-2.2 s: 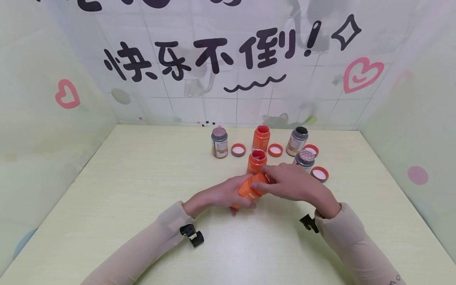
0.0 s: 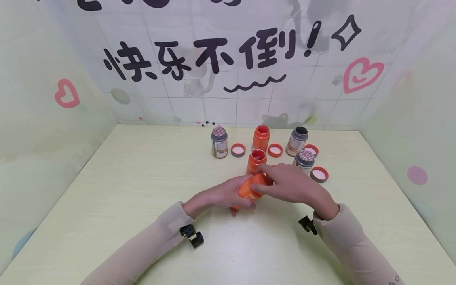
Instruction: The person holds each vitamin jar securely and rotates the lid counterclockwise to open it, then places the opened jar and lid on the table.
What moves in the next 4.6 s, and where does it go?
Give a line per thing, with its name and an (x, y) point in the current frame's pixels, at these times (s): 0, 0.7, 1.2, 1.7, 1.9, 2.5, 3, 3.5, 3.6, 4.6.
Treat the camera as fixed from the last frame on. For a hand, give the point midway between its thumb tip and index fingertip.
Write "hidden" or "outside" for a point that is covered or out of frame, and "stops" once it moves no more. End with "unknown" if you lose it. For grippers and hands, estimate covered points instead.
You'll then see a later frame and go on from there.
orange vitamin jar: (245, 192) (246, 192) (246, 192) (245, 192) (246, 192) (245, 192) (245, 192) (245, 192) (246, 191) (239, 180)
left hand: (253, 196) (253, 196) (253, 196) (253, 195) (253, 196) (253, 196) (253, 196) (253, 195) (253, 195) (244, 182)

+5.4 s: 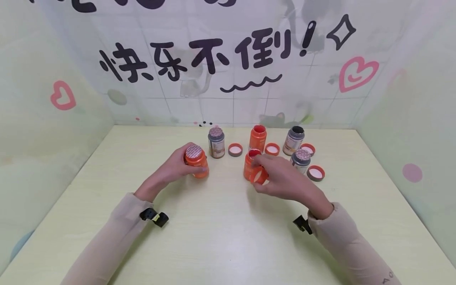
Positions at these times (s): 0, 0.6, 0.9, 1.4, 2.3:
orange jar lid: (261, 177) (248, 177) (237, 175) (220, 170) (220, 174)
right hand: (246, 177) (236, 178) (226, 177) (209, 171) (210, 175)

